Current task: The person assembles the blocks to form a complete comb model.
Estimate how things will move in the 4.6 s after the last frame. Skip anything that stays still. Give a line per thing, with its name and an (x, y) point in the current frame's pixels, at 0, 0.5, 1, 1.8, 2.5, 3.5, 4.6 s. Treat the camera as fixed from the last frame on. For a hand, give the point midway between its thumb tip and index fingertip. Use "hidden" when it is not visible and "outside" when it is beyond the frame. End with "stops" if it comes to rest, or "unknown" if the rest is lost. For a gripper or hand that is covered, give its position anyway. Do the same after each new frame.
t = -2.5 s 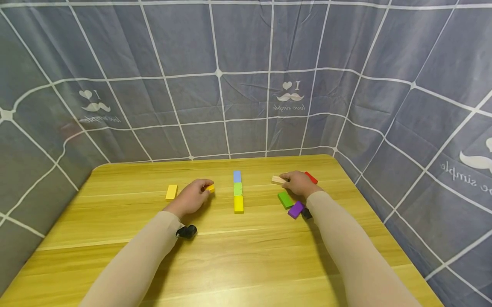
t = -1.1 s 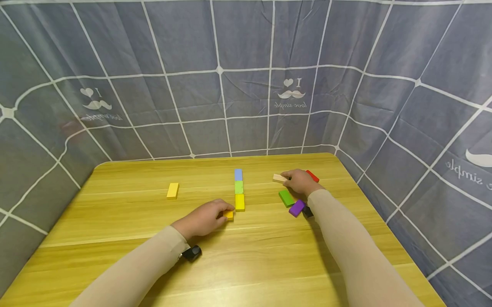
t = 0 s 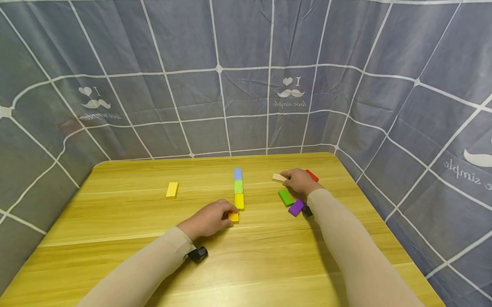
left hand: (232, 219) (231, 219) (233, 217) (234, 217) (234, 217) (232, 213) (187, 186)

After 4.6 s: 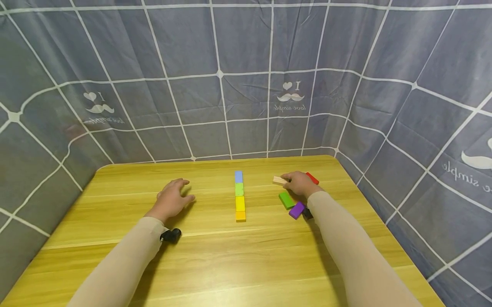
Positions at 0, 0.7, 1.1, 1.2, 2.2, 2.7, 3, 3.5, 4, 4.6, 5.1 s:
pale yellow block: (174, 192) (174, 192) (175, 192) (174, 192) (172, 192) (173, 192) (173, 192) (173, 192) (172, 192) (177, 194) (192, 201)
left hand: (189, 189) (176, 189) (175, 191) (174, 191) (173, 191) (173, 191) (173, 192) (173, 191) (172, 191) (178, 194) (193, 202)

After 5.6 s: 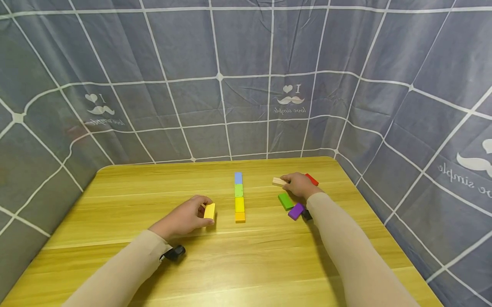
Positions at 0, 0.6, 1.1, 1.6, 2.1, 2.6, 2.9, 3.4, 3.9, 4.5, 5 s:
pale yellow block: (209, 211) (226, 225) (232, 231) (234, 233) (234, 233) (236, 233) (238, 231) stops
left hand: (211, 213) (227, 228) (233, 235) (236, 237) (232, 235) (232, 234) (234, 234) (236, 232) stops

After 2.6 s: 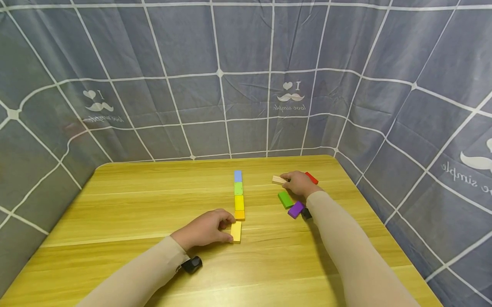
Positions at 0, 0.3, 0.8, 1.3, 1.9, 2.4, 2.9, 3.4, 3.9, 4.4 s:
left hand: (232, 232) (233, 232) (235, 231) (236, 231) (236, 230) (236, 228) (236, 225) (235, 213) (237, 207) unknown

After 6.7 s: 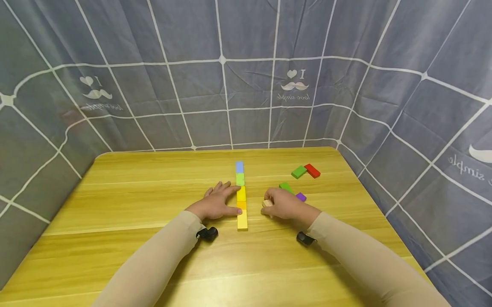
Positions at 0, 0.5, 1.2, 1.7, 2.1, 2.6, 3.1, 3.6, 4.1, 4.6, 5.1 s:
natural wood block: (268, 204) (270, 213) (259, 227) (254, 236) (251, 239) (247, 239) stops
right hand: (262, 209) (269, 215) (259, 229) (253, 238) (251, 242) (249, 242) (249, 243) (248, 243) (247, 242) (247, 242) (260, 199)

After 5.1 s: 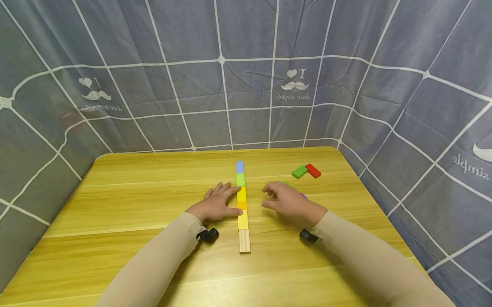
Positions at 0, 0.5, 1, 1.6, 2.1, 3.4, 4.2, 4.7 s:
green block: (287, 190) (287, 190) (287, 190) (286, 188) (286, 188) (269, 176) (260, 168) (256, 164)
right hand: (260, 199) (277, 186) (282, 187) (282, 189) (282, 189) (267, 175) (259, 167) (254, 164)

